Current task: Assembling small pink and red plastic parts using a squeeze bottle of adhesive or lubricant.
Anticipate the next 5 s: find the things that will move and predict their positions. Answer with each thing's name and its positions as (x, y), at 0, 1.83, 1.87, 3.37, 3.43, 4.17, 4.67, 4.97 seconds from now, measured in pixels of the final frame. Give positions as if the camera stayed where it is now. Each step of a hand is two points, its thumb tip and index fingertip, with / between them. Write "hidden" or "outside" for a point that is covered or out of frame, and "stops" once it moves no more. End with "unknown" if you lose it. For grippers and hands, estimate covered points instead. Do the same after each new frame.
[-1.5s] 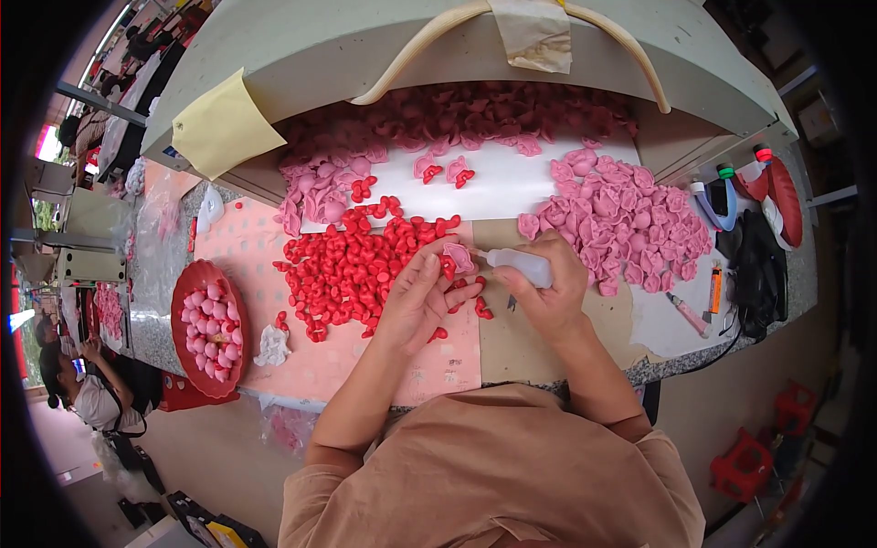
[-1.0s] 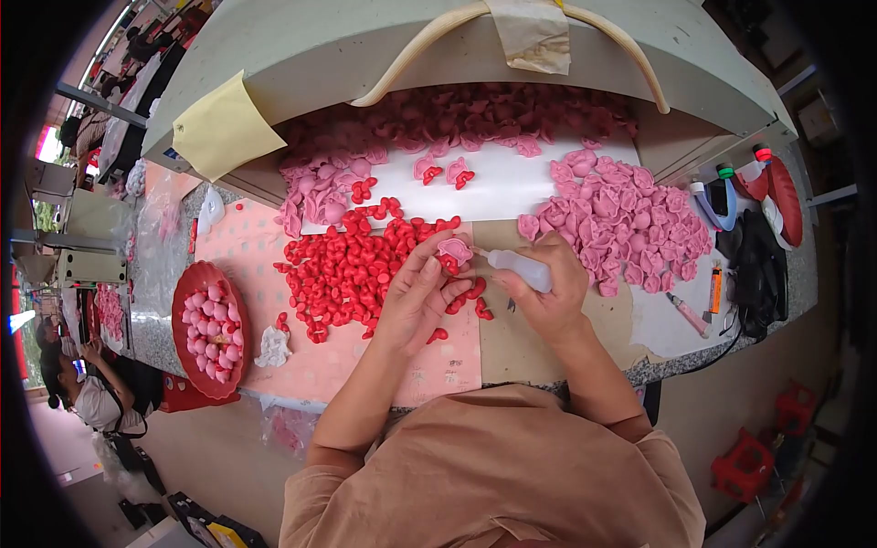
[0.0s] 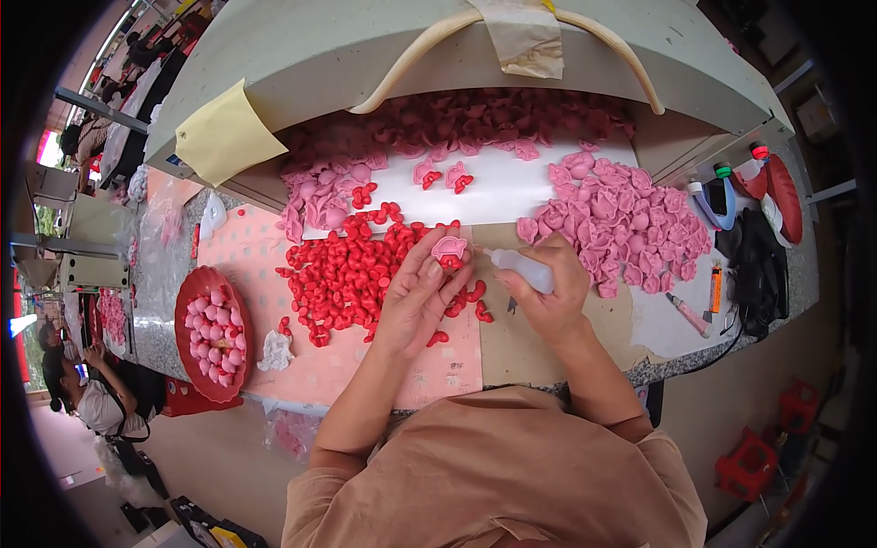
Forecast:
translucent squeeze bottle: (525, 269) (517, 273) (517, 273) (602, 231) (582, 235) (526, 253) (508, 255) (520, 251)
pink shell with red feet: (449, 252) (447, 249) (448, 250) (430, 249) (430, 251) (416, 247) (430, 250) (436, 254)
plain pink half shell: hidden hidden hidden hidden hidden (483, 254) (489, 249) (499, 245)
left hand: (438, 267)/(442, 230) (436, 266)/(440, 230) (436, 266)/(440, 230) (403, 254)/(422, 226) (400, 255)/(422, 227) (382, 251)/(409, 220) (402, 254)/(427, 226) (408, 252)/(434, 228)
right hand: (493, 276)/(524, 256) (490, 279)/(515, 262) (489, 279)/(515, 261) (568, 222)/(579, 218) (554, 231)/(564, 221) (501, 257)/(506, 247) (495, 259)/(495, 237) (506, 252)/(505, 230)

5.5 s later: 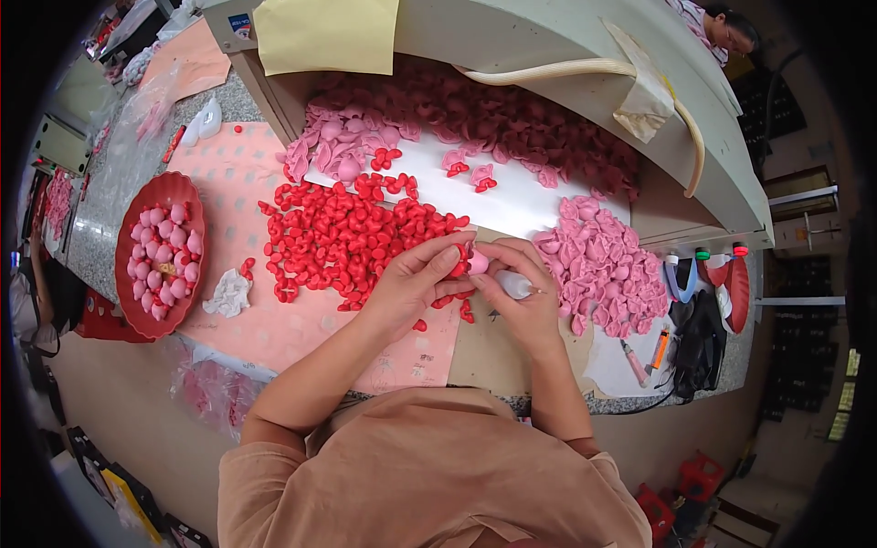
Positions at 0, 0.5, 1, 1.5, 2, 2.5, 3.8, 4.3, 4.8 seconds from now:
pink shell with red feet: (465, 260) (462, 261) (470, 270) (464, 274) (467, 278) (464, 265) (472, 265) (483, 264) (472, 256)
left hand: (448, 248)/(468, 233) (450, 252)/(466, 241) (455, 264)/(463, 261) (470, 284)/(472, 265) (456, 280)/(461, 266) (443, 266)/(456, 256) (450, 261)/(473, 250) (475, 263)/(479, 248) (464, 270)/(461, 227)
right hand: (479, 281)/(483, 251) (477, 282)/(481, 257) (478, 285)/(472, 259) (471, 291)/(478, 259) (464, 298)/(476, 262) (475, 279)/(471, 254) (494, 279)/(489, 250) (481, 276)/(487, 245) (475, 277)/(478, 243)

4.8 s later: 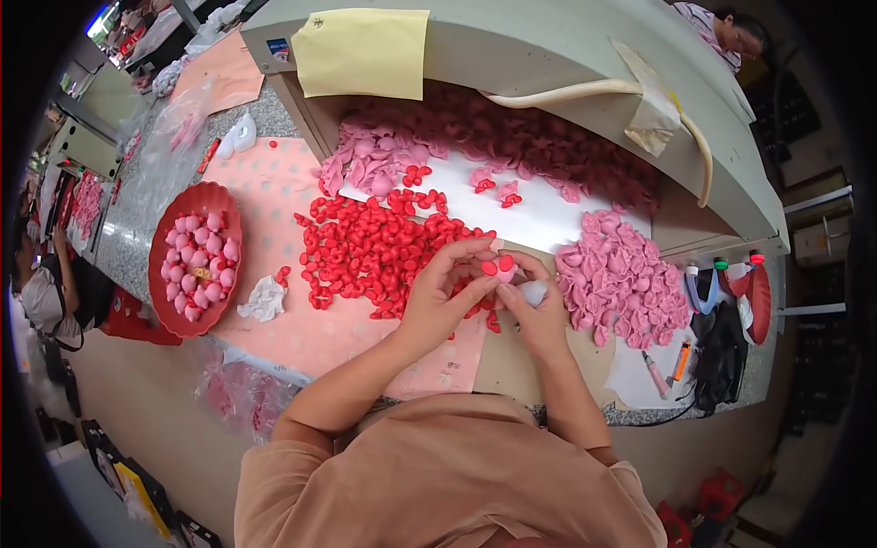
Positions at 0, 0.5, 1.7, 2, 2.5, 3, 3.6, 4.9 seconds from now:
pink shell with red feet: (497, 267) (498, 272) (515, 274) stops
plain pink half shell: (504, 274) (506, 279) (523, 281) stops
left hand: (489, 281)/(487, 240) (491, 287)/(488, 250) (503, 291)/(504, 256) stops
right hand: (500, 288)/(503, 256) (497, 290)/(503, 260) (510, 294)/(517, 267) stops

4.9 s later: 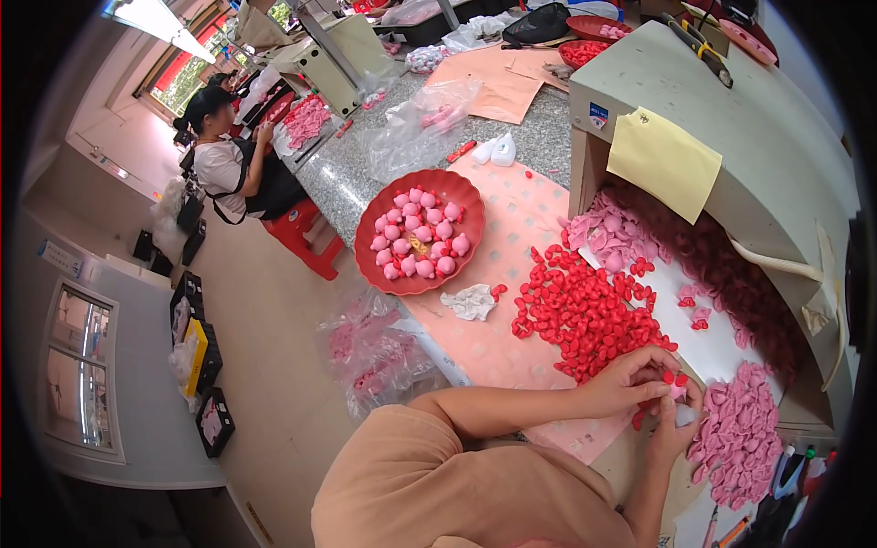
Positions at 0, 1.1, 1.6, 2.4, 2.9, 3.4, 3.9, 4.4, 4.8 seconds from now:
translucent squeeze bottle: (684, 414) (687, 417) (659, 416) (679, 410) (678, 415) (679, 402) stops
plain pink half shell: (677, 390) (682, 389) (689, 397) (686, 391) (683, 394) (690, 381) (684, 379) (682, 379) (674, 370)
right hand: (665, 397)/(679, 381) (668, 399)/(680, 383) (682, 391)/(654, 390) (661, 398)/(673, 373) (658, 401)/(670, 380) (666, 386)/(671, 367) (667, 387)/(671, 367) (664, 389)/(667, 368) (674, 382)/(666, 371)

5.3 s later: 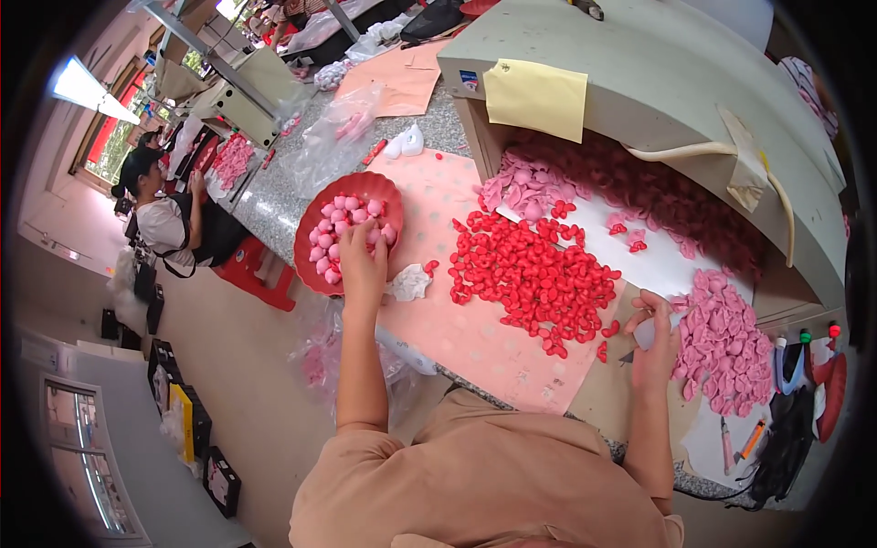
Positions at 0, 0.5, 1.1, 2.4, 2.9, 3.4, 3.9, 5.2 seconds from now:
translucent squeeze bottle: (645, 333) (667, 335) (689, 337) (655, 323) (661, 331) (659, 330) (656, 330) (653, 335)
pink shell with red feet: (373, 237) (328, 266) hidden hidden hidden hidden hidden hidden
plain pink half shell: (374, 234) (328, 264) hidden hidden hidden hidden hidden hidden
pink shell with red feet: (617, 225) (617, 225) (617, 225) (594, 283) (605, 307) (606, 309) hidden (607, 310)
left hand: (383, 236)/(375, 222) outside (649, 319)/(665, 287) (580, 266)/(606, 270) (595, 285)/(615, 294) (596, 289)/(617, 297) unknown
right hand: (661, 305)/(643, 295) (692, 313)/(670, 293) (715, 324)/(691, 303) (648, 328)/(655, 315) (658, 327)/(668, 323) (649, 327)/(663, 323) (646, 329)/(660, 323) (635, 332)/(658, 324)

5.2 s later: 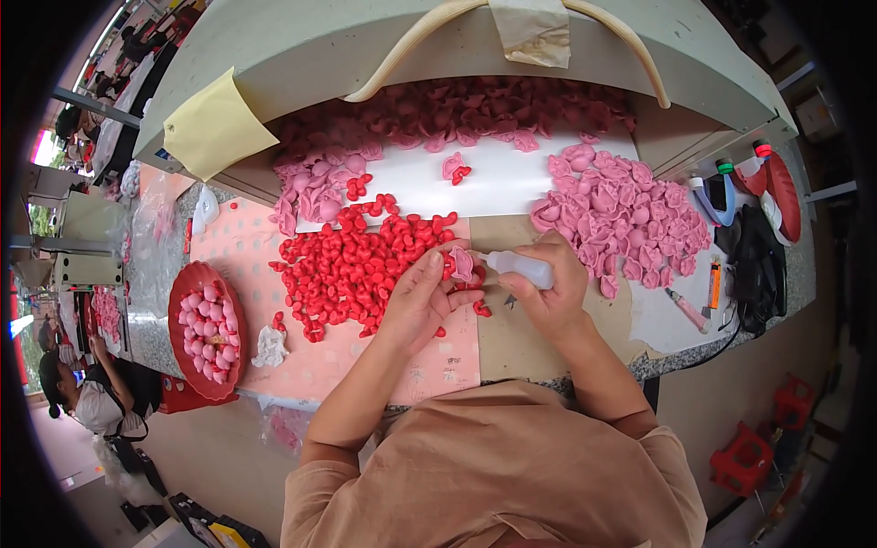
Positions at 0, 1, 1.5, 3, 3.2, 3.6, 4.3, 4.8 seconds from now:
pink shell with red feet: (458, 264) (452, 255) (451, 249) stops
left hand: (434, 252)/(465, 243) (431, 252)/(454, 234) (435, 257)/(446, 226) (433, 256)/(435, 219) stops
right hand: (497, 278)/(522, 253) (494, 280)/(520, 255) (495, 279)/(519, 253) (495, 277)/(521, 252) (492, 280)/(516, 255) (483, 290)/(512, 261) (505, 275)/(525, 254) (494, 281)/(514, 259)

